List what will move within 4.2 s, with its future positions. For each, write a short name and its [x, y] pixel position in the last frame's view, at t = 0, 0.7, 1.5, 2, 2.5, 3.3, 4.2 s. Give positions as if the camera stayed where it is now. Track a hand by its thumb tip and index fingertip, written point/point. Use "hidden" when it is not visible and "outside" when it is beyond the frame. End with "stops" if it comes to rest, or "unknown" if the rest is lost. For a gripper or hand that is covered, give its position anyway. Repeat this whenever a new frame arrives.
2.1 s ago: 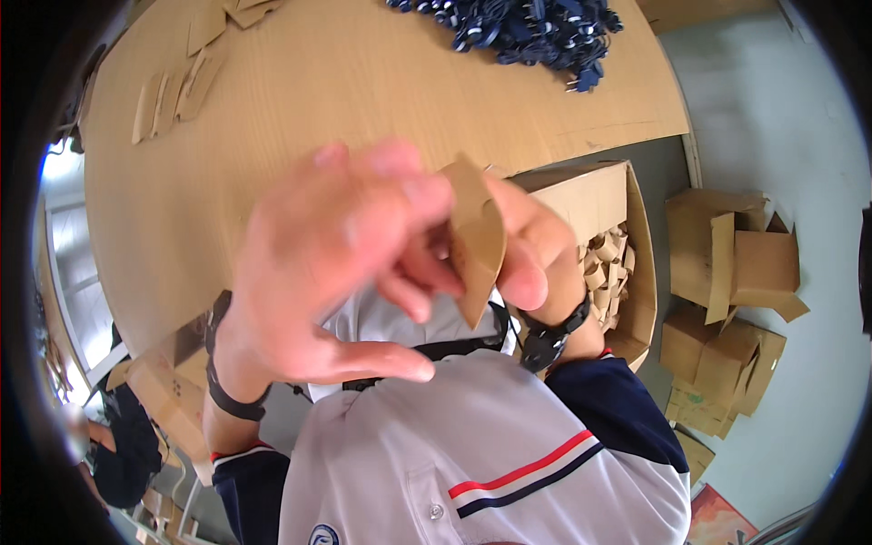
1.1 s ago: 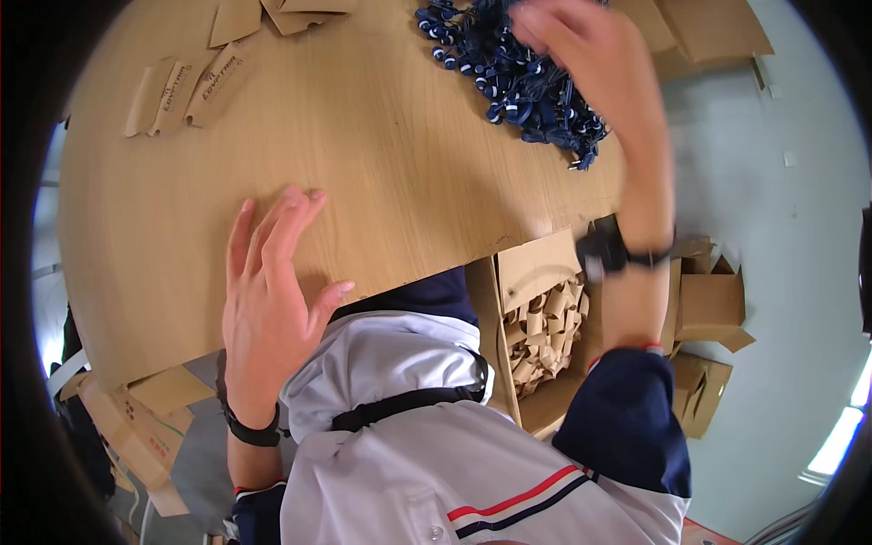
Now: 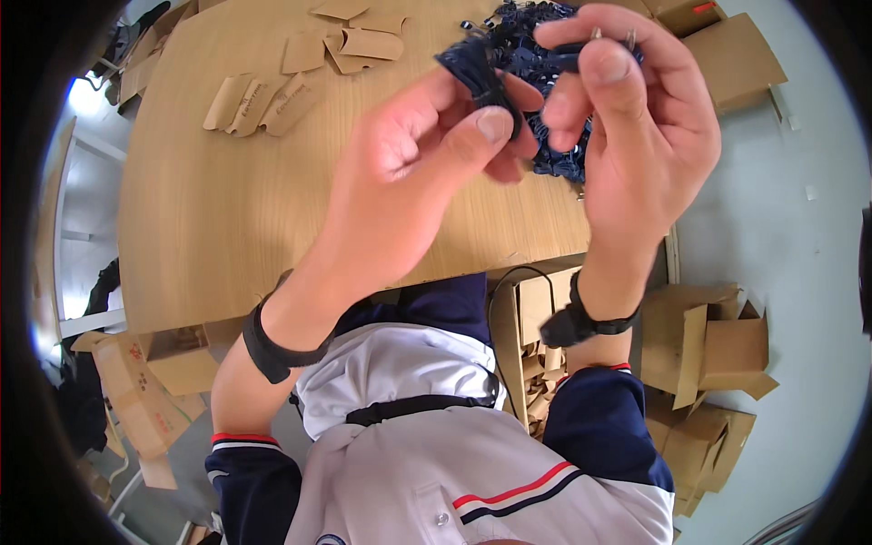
brown cardboard sleeve: [289, 105] [281, 136] [273, 172] [382, 182] [390, 219] [367, 256] [414, 189]
navy bundled earphones: [488, 79] [482, 102] [440, 88] [442, 140] [391, 191] hidden hidden
left hand: [509, 113]/[519, 93] [316, 64]/[315, 10] [255, 164]/[306, 137] [406, 205]/[416, 161] [445, 230]/[438, 202] [406, 272]/[403, 242] [376, 193]/[378, 149]
right hand: [586, 44]/[576, 12] [480, 100]/[471, 75] [596, 29]/outside [611, 72]/[614, 33] [434, 184]/[414, 157] [403, 248]/[381, 243] [433, 202]/[440, 170]

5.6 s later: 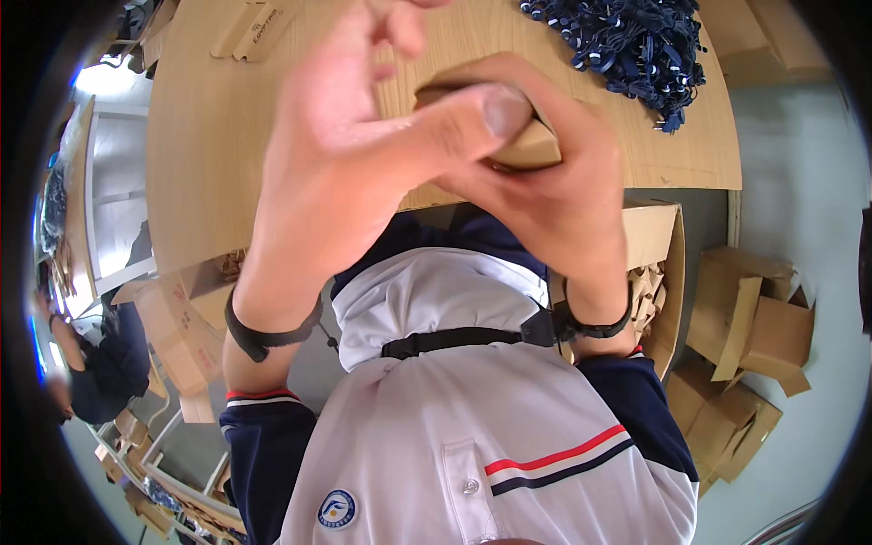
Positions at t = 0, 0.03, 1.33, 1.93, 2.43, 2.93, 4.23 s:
brown cardboard sleeve: [511, 134] [524, 148] hidden [443, 24] [528, 173] [527, 303] hidden
left hand: [464, 81]/[459, 40] [476, 93]/[469, 39] [509, 108]/[501, 59] [437, 48]/[436, 25] [492, 134]/[508, 138] [538, 279]/[537, 278] [400, 171]/[382, 97]
right hand: [433, 151]/[450, 104] [436, 159]/[452, 110] [547, 110]/[548, 105] [483, 58]/[496, 37] [478, 175]/[491, 134] [546, 363]/[480, 293] [565, 1]/outside

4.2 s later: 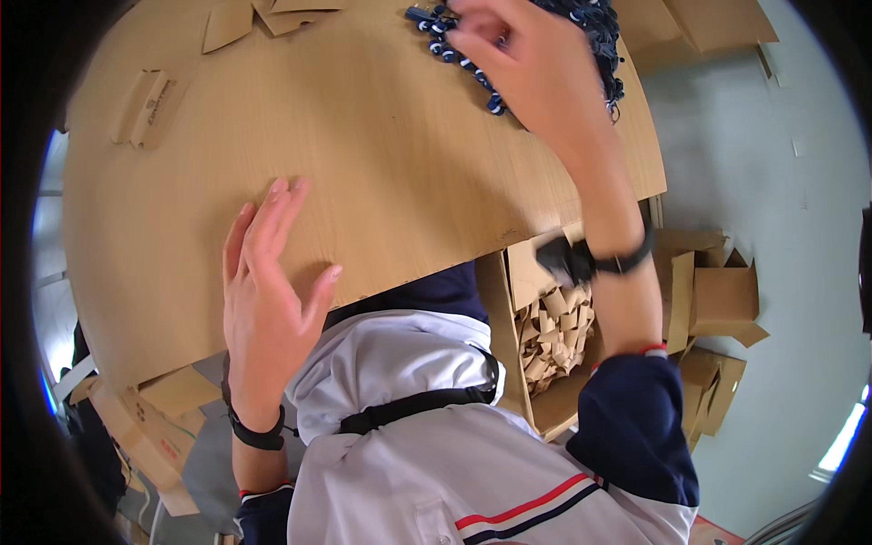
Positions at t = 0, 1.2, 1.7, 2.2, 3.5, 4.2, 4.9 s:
brown cardboard sleeve: [159, 109] [159, 109] [159, 109] [159, 109] [179, 211] [318, 258] [316, 333]
navy bundled earphones: hidden [526, 11] [470, 71] [537, 32] hidden [758, 423] [308, 318]
navy bundled earphones: hidden hidden outside [271, 105] stops
left hand: [320, 263]/[287, 191] outside outside [572, 69]/[566, 53] [235, 223]/[241, 151] [404, 259]/[393, 226] [401, 329]/[407, 268]
right hand: [482, 39]/[486, 18] outside [498, 25]/[499, 2] [725, 22]/outside unknown

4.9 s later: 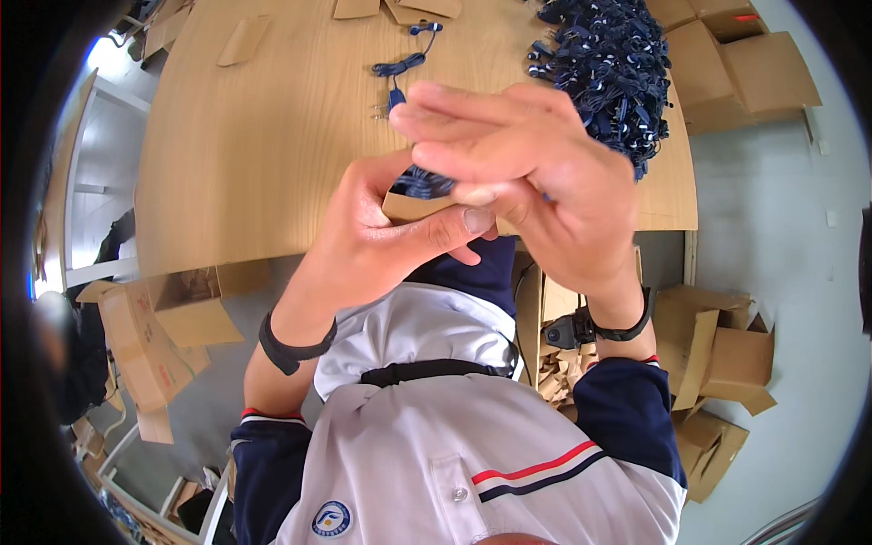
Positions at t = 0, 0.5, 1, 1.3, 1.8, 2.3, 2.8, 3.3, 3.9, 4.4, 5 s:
brown cardboard sleeve: [420, 202] [409, 226] [394, 182] [486, 134] [507, 130] [528, 195] [526, 169] [546, 159] [508, 200] [521, 183] [541, 157]
left hand: [483, 211]/[489, 188] [453, 241]/[456, 213] [439, 203]/[453, 195] [402, 93]/[442, 90] [468, 153]/[474, 103] [422, 174]/[434, 163] [472, 149]/[445, 151] [512, 235]/[508, 179] [473, 212]/[543, 103] [521, 134]/[523, 130] [502, 149]/[510, 135]
right hand: [475, 179]/[440, 153] [451, 215]/[429, 208] [456, 222]/[433, 178] [454, 180]/[477, 143] [540, 165]/[534, 121] [506, 164]/[440, 176] [424, 184]/[463, 136] [487, 203]/[479, 171] [526, 177]/[530, 151] [533, 151]/[552, 131] [515, 175]/[519, 122]

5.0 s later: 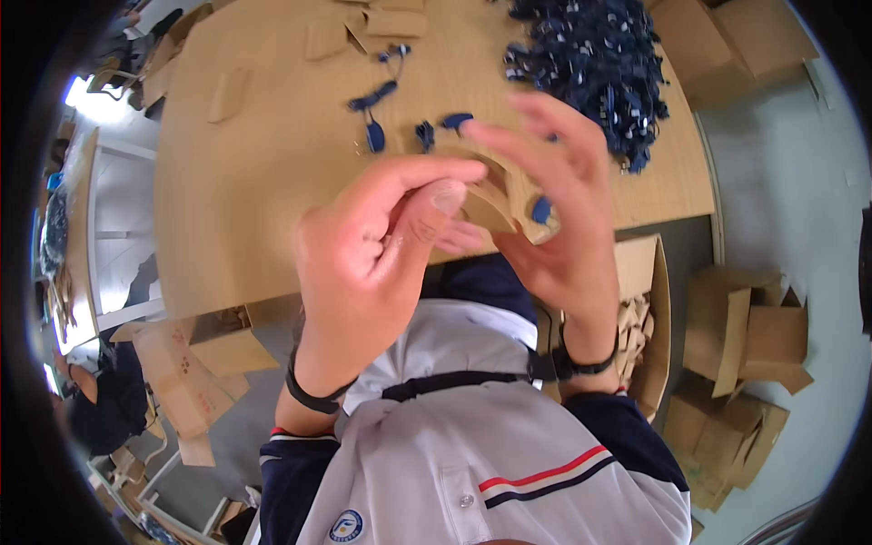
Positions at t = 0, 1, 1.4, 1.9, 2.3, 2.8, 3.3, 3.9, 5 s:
brown cardboard sleeve: [488, 200] [506, 284] [725, 326] hidden hidden hidden hidden hidden hidden
brown cardboard sleeve: [228, 95] [228, 95] [228, 95] [228, 95] [228, 95] [228, 95] [228, 95] [234, 126] [440, 255]
navy bundled earphones: [372, 97] [372, 97] [372, 97] [372, 97] [364, 147] [411, 110] [411, 106] [489, 20] [502, 157]
left hand: [451, 196]/[463, 174] [475, 318]/[493, 221] [407, 264]/[375, 170] [338, 242]/[320, 192] [337, 249]/[308, 196] [414, 149]/[424, 117] [345, 111]/[352, 46] [210, 140]/[227, 109] [481, 273]/[474, 247]
right hand: [487, 206]/[473, 156] [541, 317]/[465, 267] [709, 300]/[723, 304] [629, 198]/[646, 167] [375, 144]/[343, 139] [448, 26]/outside [391, 119]/[385, 100] [467, 24]/outside [485, 220]/[476, 104]

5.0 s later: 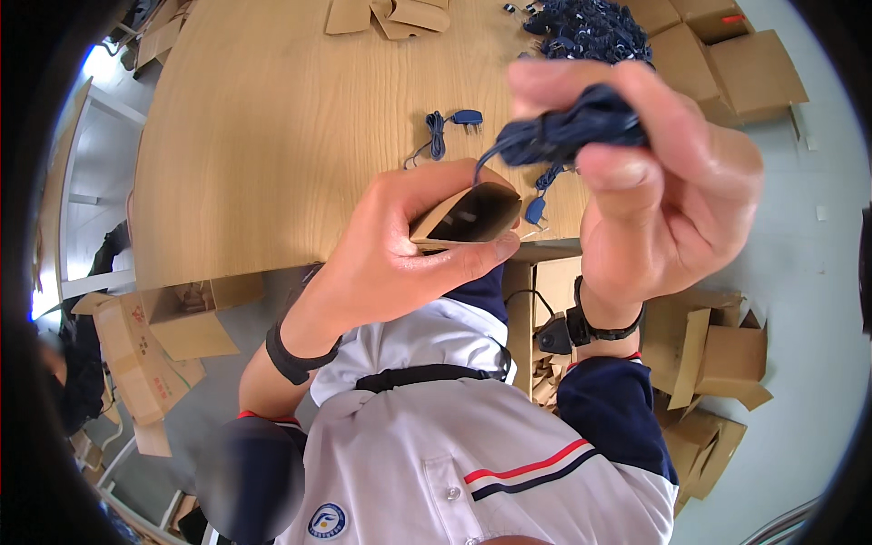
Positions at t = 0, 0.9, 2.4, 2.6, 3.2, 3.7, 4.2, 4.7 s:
brown cardboard sleeve: [466, 221] [414, 232] [522, 139] [526, 206] [530, 254] [515, 214] [503, 183] [542, 150]
left hand: [503, 242]/[494, 219] [439, 249]/[446, 224] [465, 274]/[488, 244] [486, 218]/[472, 153] [521, 236]/[517, 177] [494, 204]/[507, 194] [486, 220]/[522, 137] [522, 116]/[531, 112]
right hand: [588, 159]/[589, 83] [440, 234]/[419, 205] [552, 213]/[467, 93] [527, 238]/[441, 174] [445, 260]/[458, 211] [517, 178]/[518, 110] [524, 171]/[530, 155] [537, 152]/[554, 132]

